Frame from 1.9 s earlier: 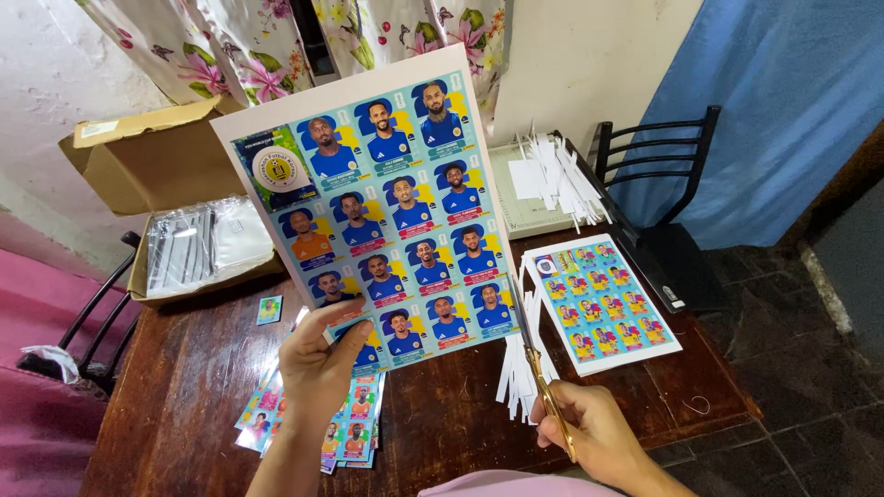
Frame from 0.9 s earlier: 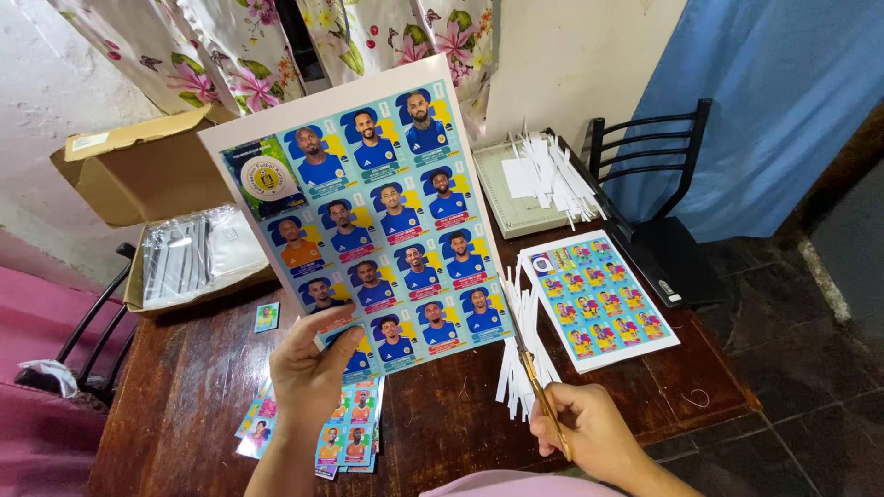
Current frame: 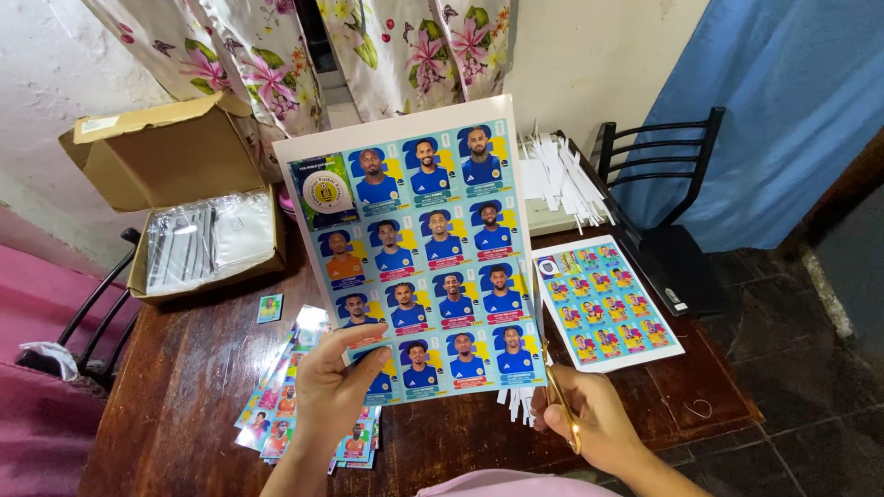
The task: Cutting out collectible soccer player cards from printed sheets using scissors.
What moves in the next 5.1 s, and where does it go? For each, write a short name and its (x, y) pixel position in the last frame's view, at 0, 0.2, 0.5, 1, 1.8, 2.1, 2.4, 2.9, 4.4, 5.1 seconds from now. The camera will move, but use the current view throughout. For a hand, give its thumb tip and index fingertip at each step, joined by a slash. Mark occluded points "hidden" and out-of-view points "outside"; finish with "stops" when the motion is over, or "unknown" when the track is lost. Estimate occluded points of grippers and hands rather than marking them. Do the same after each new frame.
sheet of blue-jersey soccer cards: (414, 262) (415, 259) (414, 259) (412, 260) (421, 272) (438, 301) (441, 305) (441, 304) (462, 332) (461, 333)
gold-handled scissors: (547, 360) (548, 360) (548, 360) (548, 360) (546, 359) (553, 348) (554, 348) (556, 349) (568, 326) (566, 323)
left hand: (386, 355)/(382, 328) (386, 354)/(382, 329) (387, 355)/(383, 330) (385, 356)/(381, 331) (389, 363)/(385, 337) (399, 383)/(397, 357) (401, 387)/(400, 362) (402, 386)/(400, 362) (412, 405)/(412, 384) (412, 405)/(412, 384)
right hand: (550, 412)/(535, 404) (548, 413)/(537, 406) (543, 413)/(538, 406) (537, 410)/(544, 412) (544, 408)/(537, 404) (550, 393)/(533, 381) (547, 397)/(532, 380) (543, 395)/(536, 383) (559, 365)/(537, 345) (554, 364)/(537, 347)

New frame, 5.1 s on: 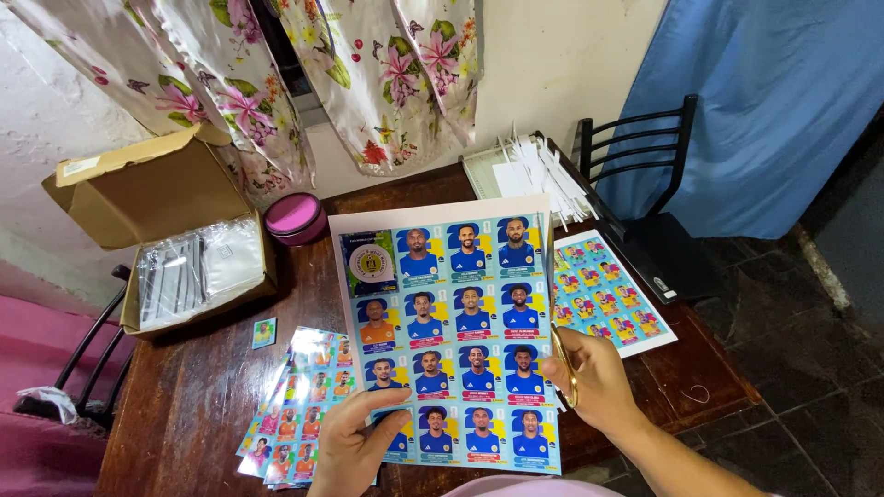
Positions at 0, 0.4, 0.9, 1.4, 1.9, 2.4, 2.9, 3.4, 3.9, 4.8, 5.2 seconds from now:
sheet of blue-jersey soccer cards: (450, 340) (447, 336) (444, 335) (447, 335) (450, 352) (434, 365) (427, 370) (404, 310) (349, 278) (366, 288) (366, 286)
gold-handled scissors: (552, 323) (552, 321) (549, 324) (549, 324) (533, 319) (533, 300) (506, 281) (544, 248) (543, 371) (535, 365) (535, 365)
left hand: (405, 417)/(403, 395) (404, 416)/(404, 396) (402, 413)/(401, 392) (405, 415)/(404, 394) (417, 422)/(416, 400) (396, 418)/(399, 401) (320, 403)/(326, 394) (353, 391)/(349, 374) (308, 369)/(298, 347) (315, 375)/(308, 352) (314, 374)/(307, 352)
right hand: (542, 365)/(526, 349) (533, 362)/(533, 361) (530, 360)/(536, 360) (531, 357)/(532, 356) (516, 343)/(529, 363) (514, 333)/(538, 337) (509, 335)/(528, 326) (521, 306)/(525, 290) (552, 430)/(543, 411) (553, 432)/(542, 424) (555, 436)/(542, 424)

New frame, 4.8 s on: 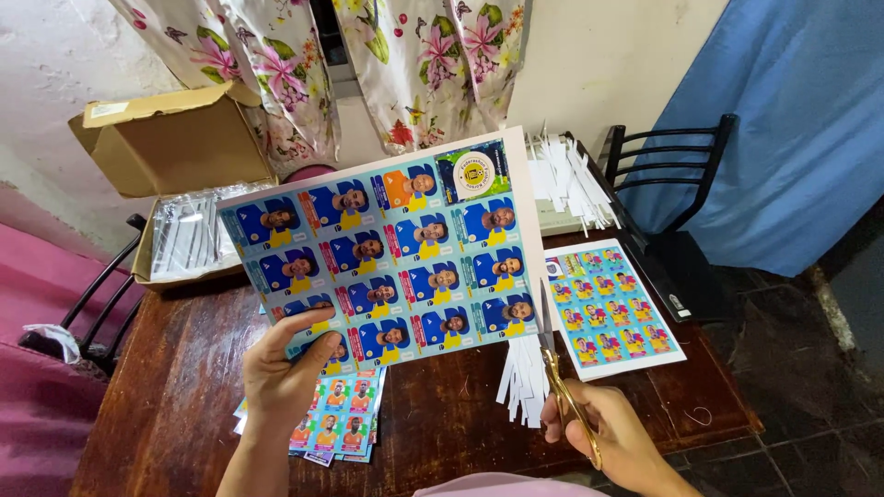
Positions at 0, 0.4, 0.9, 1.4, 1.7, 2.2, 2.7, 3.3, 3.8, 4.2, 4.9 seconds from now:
sheet of blue-jersey soccer cards: (394, 262) (393, 261) (395, 262) (397, 262) (396, 263) (398, 264) (396, 265) (391, 265) (395, 272) (418, 302) (419, 307)
left hand: (335, 340)/(330, 317) (334, 339)/(330, 317) (335, 338)/(332, 317) (336, 339)/(331, 318) (336, 340)/(331, 319) (338, 341)/(332, 319) (337, 342)/(332, 320) (339, 340)/(333, 316) (338, 346)/(335, 321) (356, 365)/(356, 343) (357, 369)/(355, 349)
right hand: (563, 424)/(549, 418) (565, 428)/(549, 418) (569, 428)/(549, 415) (564, 426)/(550, 415) (563, 426)/(550, 415) (562, 424)/(550, 414) (553, 426)/(551, 421) (546, 424)/(552, 424) (573, 417)/(565, 424) (557, 411)/(540, 400) (550, 416)/(546, 404)

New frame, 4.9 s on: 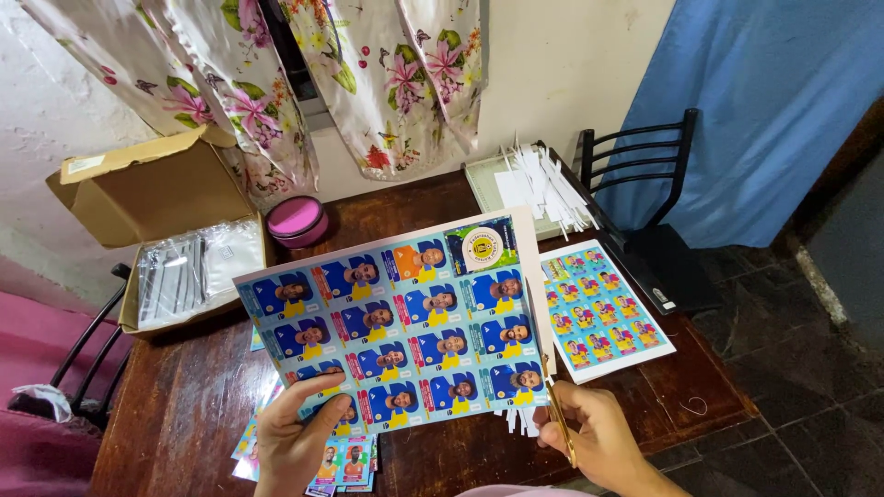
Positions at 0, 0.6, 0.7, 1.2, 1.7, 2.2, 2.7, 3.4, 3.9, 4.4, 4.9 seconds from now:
sheet of blue-jersey soccer cards: (402, 331) (394, 325) (394, 325) (397, 329) (423, 358) (423, 359) (425, 359) (424, 362) (435, 376) (429, 352) (403, 277)
gold-handled scissors: (547, 376) (540, 379) (540, 379) (542, 380) (555, 364) (558, 362) (557, 363) (549, 359) (521, 362) (496, 260) (515, 231)
left hand: (345, 401)/(340, 381) (341, 402)/(337, 382) (341, 402)/(338, 382) (342, 402)/(338, 380) (356, 419)/(357, 396) (356, 421)/(356, 396) (357, 420)/(357, 397) (362, 419)/(361, 396) (391, 422)/(392, 402) (356, 389)/(365, 368) (294, 369)/(289, 349)
right hand: (541, 428)/(537, 416) (528, 424)/(538, 425) (529, 422)/(538, 425) (533, 423)/(538, 425) (550, 405)/(528, 378) (551, 409)/(535, 383) (547, 409)/(536, 387) (533, 398)/(533, 393) (511, 383)/(524, 401) (501, 309)/(506, 287) (492, 288)/(498, 277)

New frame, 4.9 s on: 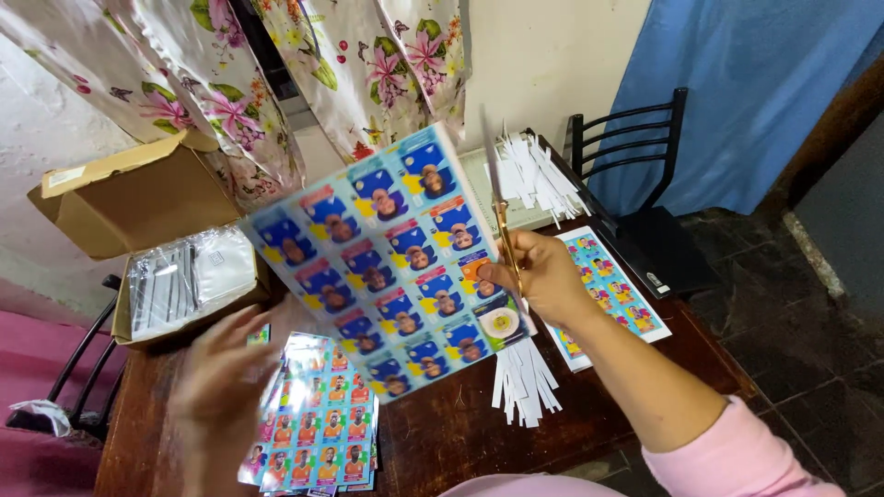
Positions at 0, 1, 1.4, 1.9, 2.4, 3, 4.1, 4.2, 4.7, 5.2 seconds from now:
sheet of blue-jersey soccer cards: (391, 268) (313, 264) (316, 270) (319, 269) (323, 269) (325, 269) (321, 267) (322, 267) (321, 272) (352, 291)
gold-handled scissors: (501, 215) (503, 371) stops
left hand: (285, 364)/(278, 345) (310, 359)/(288, 333) (320, 362)/(299, 335) (324, 361)/(305, 334) (328, 362)/(307, 334) (328, 363)/(309, 334) (327, 361)/(306, 335) (327, 360)/(307, 334) (326, 363)/(306, 336) (343, 378)/(328, 348)
right hand: (480, 274)/(487, 262) (513, 442)/(512, 426) (518, 439)/(515, 427) (522, 438)/(518, 427) (522, 440)/(519, 429) (522, 440)/(518, 428) (512, 435)/(528, 435) (512, 434)/(524, 432) (513, 435)/(528, 437) (524, 426)/(521, 425)

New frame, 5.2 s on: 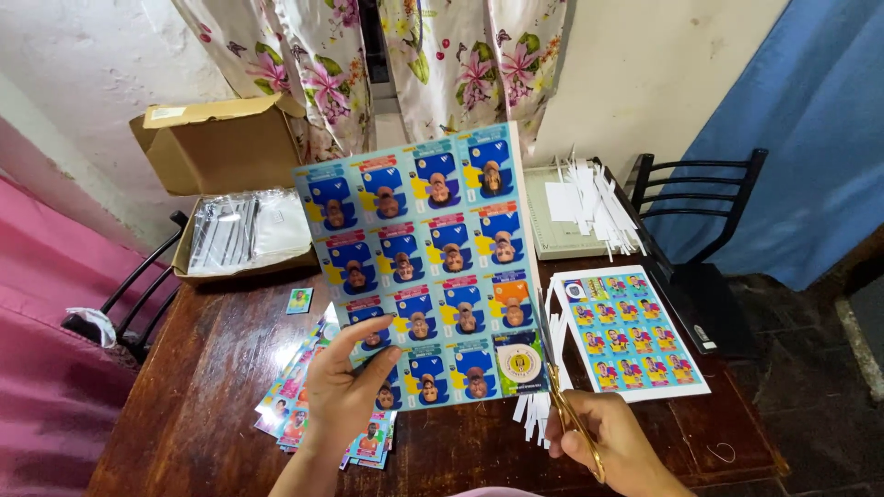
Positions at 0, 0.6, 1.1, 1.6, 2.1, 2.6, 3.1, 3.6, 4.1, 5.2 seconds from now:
sheet of blue-jersey soccer cards: (421, 273) (430, 290) (433, 286) (439, 299) (459, 323) (461, 323) (458, 324) (459, 329) (481, 352) (482, 351)
gold-handled scissors: (552, 377) (557, 380) (558, 378) (558, 382) (572, 364) (572, 366) (572, 366) (573, 365) (589, 345) (588, 346)
left hand: (398, 354)/(390, 322) (405, 364)/(398, 333) (408, 363)/(401, 333) (408, 369)/(404, 338) (425, 391)/(421, 361) (427, 392)/(424, 363) (425, 393)/(422, 362) (426, 397)/(421, 366) (438, 415)/(438, 385) (438, 413)/(439, 385)
right hand: (566, 439)/(556, 440) (542, 428)/(554, 425) (542, 424)/(554, 424) (541, 424)/(547, 421) (564, 409)/(544, 386) (557, 414)/(553, 399) (549, 409)/(564, 415) (554, 408)/(554, 400) (578, 385)/(558, 362) (563, 378)/(568, 377)

